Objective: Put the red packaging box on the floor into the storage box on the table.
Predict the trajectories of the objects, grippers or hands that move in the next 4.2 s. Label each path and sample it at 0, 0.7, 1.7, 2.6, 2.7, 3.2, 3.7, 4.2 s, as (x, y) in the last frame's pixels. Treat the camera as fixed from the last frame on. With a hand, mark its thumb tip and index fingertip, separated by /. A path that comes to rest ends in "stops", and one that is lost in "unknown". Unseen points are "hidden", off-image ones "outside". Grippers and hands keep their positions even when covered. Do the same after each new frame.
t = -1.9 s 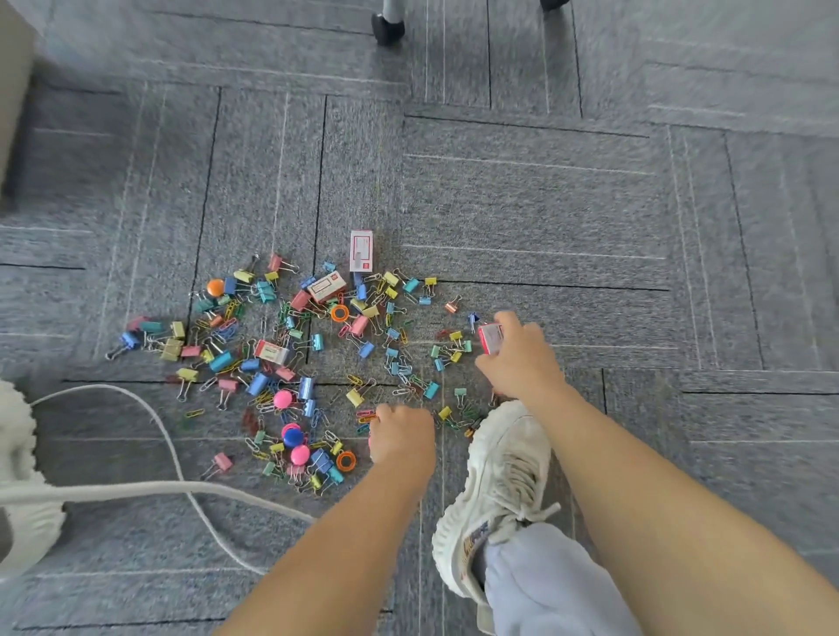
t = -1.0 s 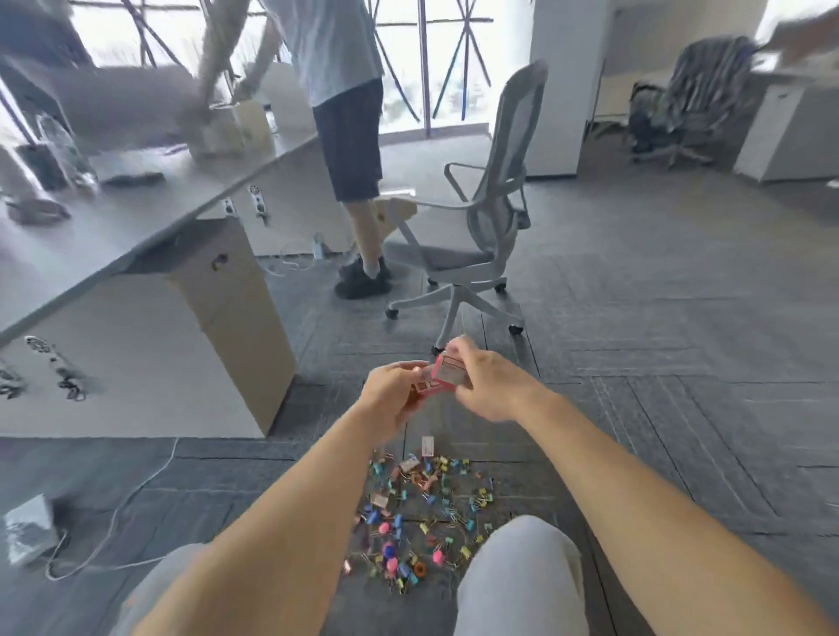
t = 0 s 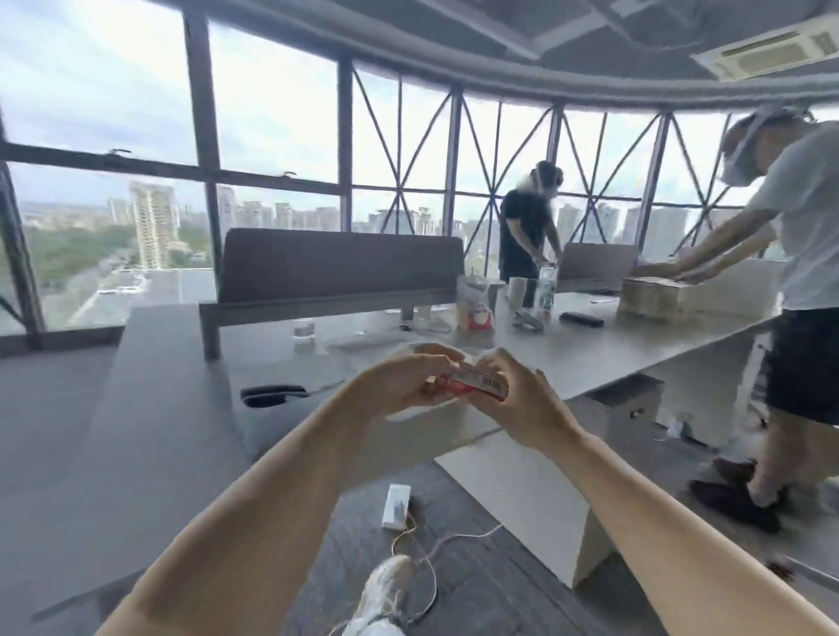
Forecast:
red and white packaging box: (477, 380) (327, 355) (325, 394) (336, 387) (335, 386) (337, 396) (335, 393) hidden
red and white packaging box: (455, 387) (326, 364) hidden (331, 394) (329, 392) (334, 400) (333, 400) hidden
left hand: (460, 373)/(469, 365) (316, 375)/(318, 354) (294, 375)/(301, 359) (293, 374)/(300, 359) (292, 373)/(299, 358) (292, 374)/(300, 358) (292, 375)/(299, 359) (378, 352)/(381, 351)
right hand: (461, 395)/(472, 367) (330, 366)/(318, 354) (330, 398)/(314, 399) (343, 400)/(335, 394) (341, 400)/(337, 396) (341, 397)/(323, 399) (339, 404)/(327, 402) (398, 351)/(394, 347)

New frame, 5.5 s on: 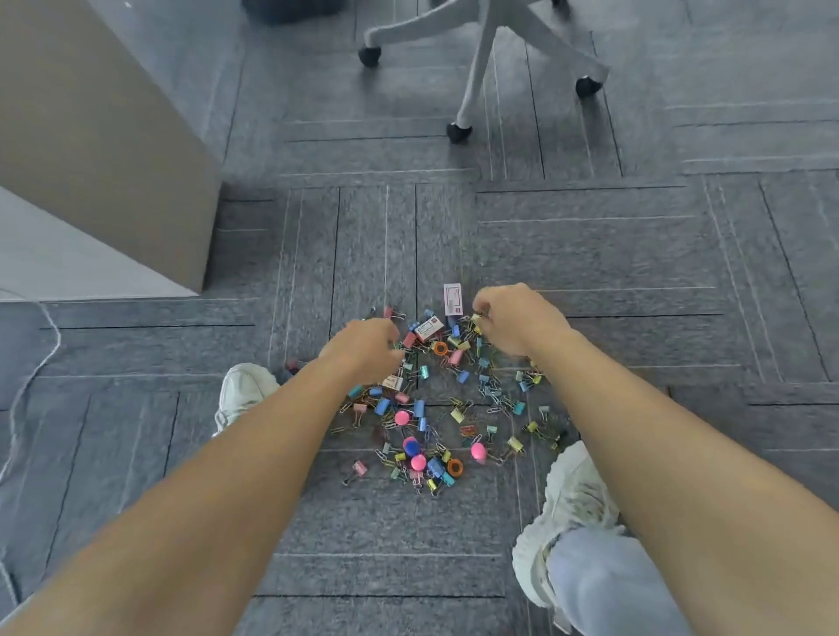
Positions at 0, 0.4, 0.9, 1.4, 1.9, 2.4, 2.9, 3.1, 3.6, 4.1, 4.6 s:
red and white packaging box: (452, 299) (452, 299) (463, 288) (437, 324) (427, 343) (396, 301) hidden hidden hidden hidden hidden
small staple box: (429, 328) (429, 328) (415, 319) (392, 320) (363, 322) (327, 324) outside hidden hidden hidden hidden
small staple box: (392, 382) (392, 382) (392, 382) (393, 382) (395, 383) (351, 325) outside hidden hidden hidden hidden
left hand: (402, 347)/(396, 338) (425, 328)/(419, 314) (418, 326)/(414, 312) (393, 394)/(390, 377) (390, 382)/(391, 370) (363, 335)/(353, 337) outside unknown
right hand: (486, 316)/(479, 315) (464, 312)/(446, 298) (455, 286)/(458, 285) (437, 323)/(427, 311) (430, 329)/(416, 329) (387, 285)/(387, 285) unknown

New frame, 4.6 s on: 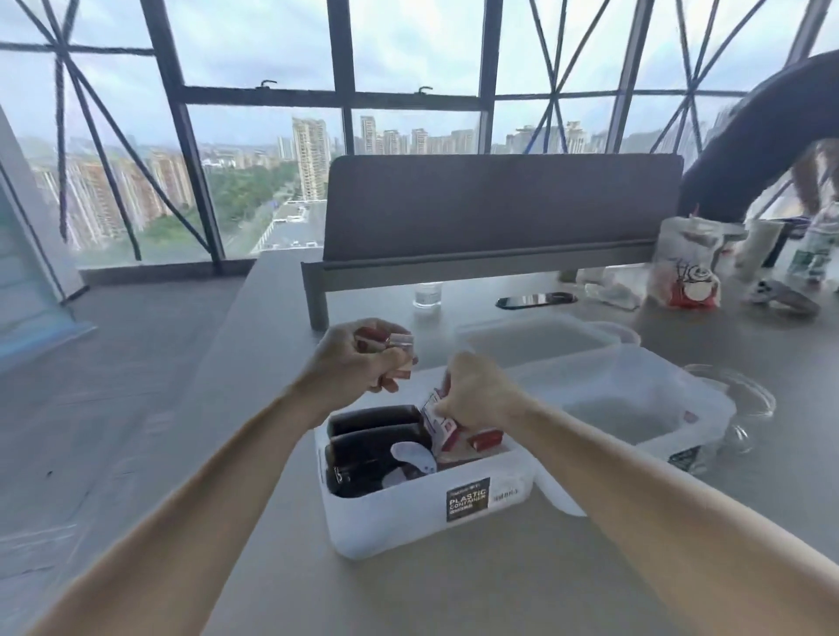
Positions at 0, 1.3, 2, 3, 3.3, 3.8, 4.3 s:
red and white packaging box: (439, 420) (450, 442) stops
small staple box: (371, 345) (399, 349) hidden hidden hidden (440, 423) (440, 423)
small staple box: (400, 345) (436, 370) (499, 382) (498, 402) (491, 392) (456, 409) (460, 407)
left hand: (409, 352)/(410, 341) (443, 348)/(442, 372) (463, 458)/(469, 388) (488, 438)/(485, 415) (463, 455)/(471, 384) (414, 413)/(412, 391) (397, 411)/(391, 414)
right hand: (438, 407)/(447, 407) (443, 372)/(448, 358) (503, 375)/(502, 367) (497, 400)/(500, 395) (490, 393)/(491, 386) (454, 414)/(448, 395) (462, 409)/(451, 401)

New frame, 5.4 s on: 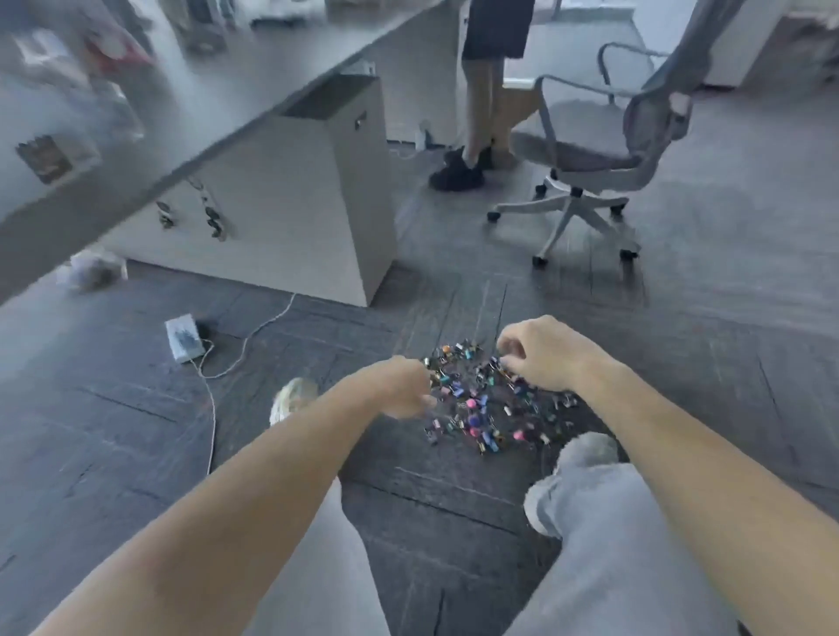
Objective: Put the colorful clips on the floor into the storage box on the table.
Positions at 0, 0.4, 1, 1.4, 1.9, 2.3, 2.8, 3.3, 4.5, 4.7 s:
orange round magnet: (492, 443) (492, 443) (492, 443) (505, 438) (521, 393) hidden hidden hidden hidden hidden
blue and pink stacked round magnets: (475, 420) (475, 420) (475, 420) (478, 422) (475, 407) (470, 416) (476, 418) (492, 423) hidden hidden
pink round magnet: (475, 431) (475, 431) (475, 431) (475, 431) (475, 431) (475, 431) (475, 431) hidden (482, 444) (469, 465)
left hand: (437, 396)/(418, 400) (468, 435)/(457, 444) (469, 430)/(466, 423) (476, 420)/(478, 413) (480, 406)/(475, 405) (475, 417)/(475, 414) (484, 413)/(484, 416) (499, 422)/(506, 423) (483, 437)/(475, 444) (478, 429)/(474, 438)
right hand: (503, 359)/(498, 357) (539, 410)/(538, 417) (503, 436)/(509, 443) (507, 435)/(511, 437) (520, 394)/(513, 394) (511, 428)/(519, 432) (518, 423)/(520, 427) (506, 413)/(504, 412) (517, 428)/(515, 432) (513, 425)/(511, 429)

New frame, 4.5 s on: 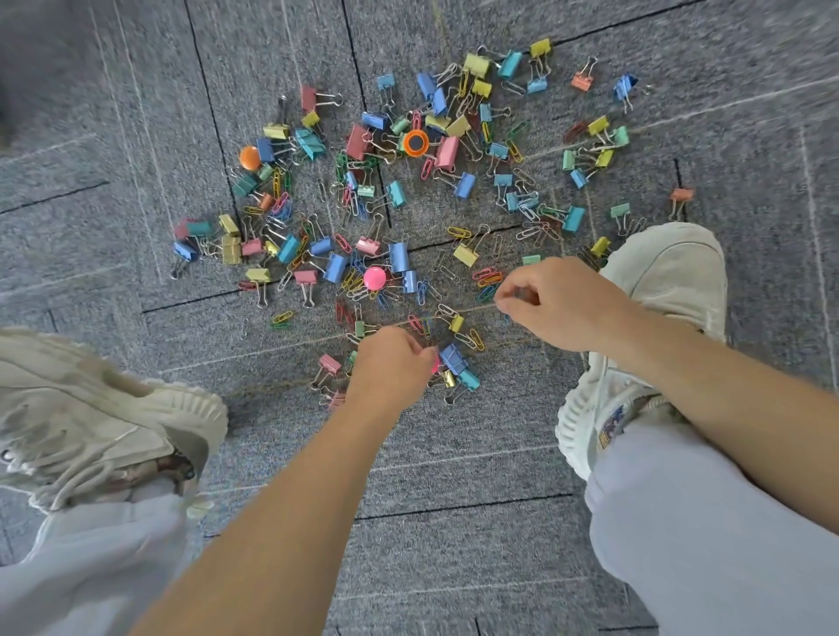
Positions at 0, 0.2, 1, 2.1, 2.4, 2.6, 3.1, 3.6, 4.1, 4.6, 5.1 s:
orange round magnet: (416, 143) (416, 143) (416, 143) (416, 143) (416, 143) (416, 143) (414, 143) (462, 177) (508, 260) (537, 236) hidden
orange round magnet: (249, 157) (249, 157) (249, 157) (249, 157) (249, 157) (249, 157) (260, 154) (261, 183) (425, 262) (433, 256) hidden
blue and pink stacked round magnets: hidden hidden hidden (296, 329) hidden hidden hidden hidden (419, 291) (429, 285) hidden
pink round magnet: (434, 363) (424, 442) (422, 471) hidden hidden hidden hidden hidden (411, 285) (411, 272) hidden
pink round magnet: hidden hidden hidden hidden hidden hidden hidden hidden (516, 267) (563, 232) hidden
pink round magnet: (375, 278) (375, 278) (375, 278) (371, 282) (386, 257) (407, 216) (445, 239) (485, 263) (527, 289) (570, 260) (703, 152)
left hand: (429, 341)/(418, 366) (411, 334)/(410, 365) (425, 467)/(418, 431) (298, 303)/(313, 310) (301, 271)/(323, 286) (298, 233)/(307, 267) (251, 174)/(248, 171) (236, 159)/(261, 202) (424, 257)/(437, 240) (418, 247)/(446, 235) (425, 250)/(417, 289)
right hand: (496, 299)/(494, 302) (485, 301)/(484, 308) (472, 333)/(472, 345) (372, 261)/(368, 252) (371, 229)/(394, 259) (378, 190)/(398, 222) (407, 150)/(415, 129) (453, 148)/(465, 190) (492, 241)/(467, 254) (598, 162)/(521, 209) (636, 91)/(653, 121)

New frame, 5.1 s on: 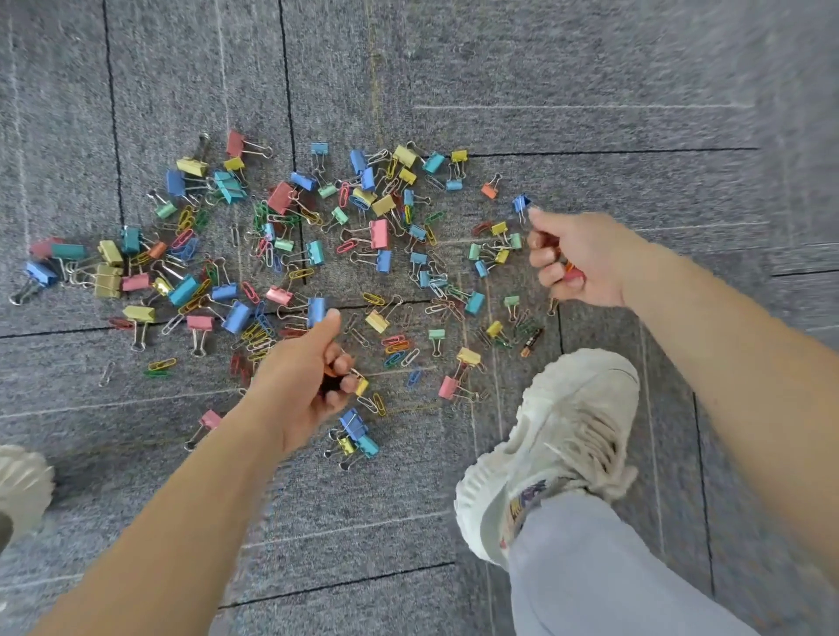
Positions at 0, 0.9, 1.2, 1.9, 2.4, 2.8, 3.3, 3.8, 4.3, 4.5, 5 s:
orange round magnet: hidden hidden hidden hidden (431, 278) (396, 253) hidden hidden hidden hidden hidden
pink round magnet: (573, 273) hidden hidden hidden (440, 297) (413, 270) hidden hidden hidden hidden hidden
black and gold battery: (531, 342) (535, 364) (531, 377) (438, 323) (410, 242) (417, 175) (424, 111) (425, 112) (420, 113) (373, 126) hidden
left hand: (339, 316)/(327, 357) (360, 362)/(347, 394) (364, 363)/(351, 390) (358, 342)/(351, 371) (255, 304)/(262, 308) (250, 289)/(247, 294) (265, 343)/(235, 354) (275, 264)/(273, 307) (244, 279)/(239, 328) (219, 289)/(219, 318) unknown
right hand: (529, 214)/(540, 242) (520, 362)/(556, 339) (520, 374)/(548, 343) (441, 319)/(458, 326) (416, 249)/(415, 258) (408, 248)/(384, 238) (427, 200)/(436, 224) (438, 149)/(430, 115) (427, 124)/(453, 129) (378, 139)/(402, 163) unknown

